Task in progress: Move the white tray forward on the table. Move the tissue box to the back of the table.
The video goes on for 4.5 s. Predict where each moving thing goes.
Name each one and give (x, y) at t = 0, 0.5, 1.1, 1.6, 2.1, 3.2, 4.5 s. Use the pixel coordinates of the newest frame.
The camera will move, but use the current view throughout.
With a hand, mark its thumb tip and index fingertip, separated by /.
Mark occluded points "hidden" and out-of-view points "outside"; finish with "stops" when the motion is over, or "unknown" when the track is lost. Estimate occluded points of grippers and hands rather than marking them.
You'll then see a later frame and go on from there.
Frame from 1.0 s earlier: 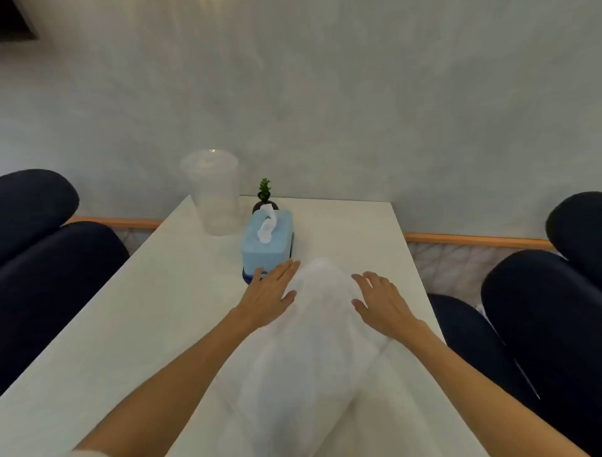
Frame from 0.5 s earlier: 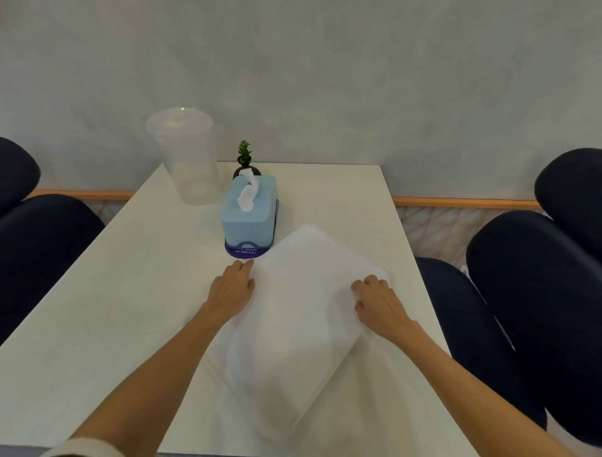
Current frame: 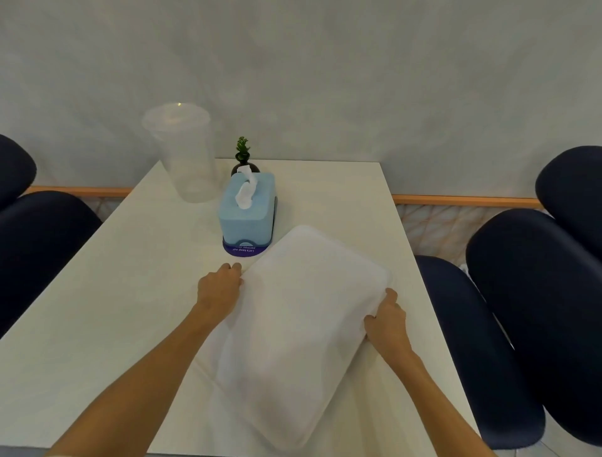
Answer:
white plastic tray: (296, 327) (332, 318) (355, 317) stops
light blue tissue box: (247, 207) (247, 207) (247, 207) (247, 207) (244, 203) (270, 189) (341, 160)
left hand: (238, 274)/(234, 273) (268, 301)/(262, 303) (290, 307)/(285, 309) (239, 232)/(238, 234) (232, 199)/(230, 209) (240, 196)/(238, 199) (316, 148)/(313, 157)
right hand: (371, 318)/(385, 292) (404, 282)/(406, 272) (420, 276)/(417, 272) (337, 225)/(335, 217) (269, 199)/(276, 203) (299, 173)/(302, 171) (355, 155)/(370, 152)

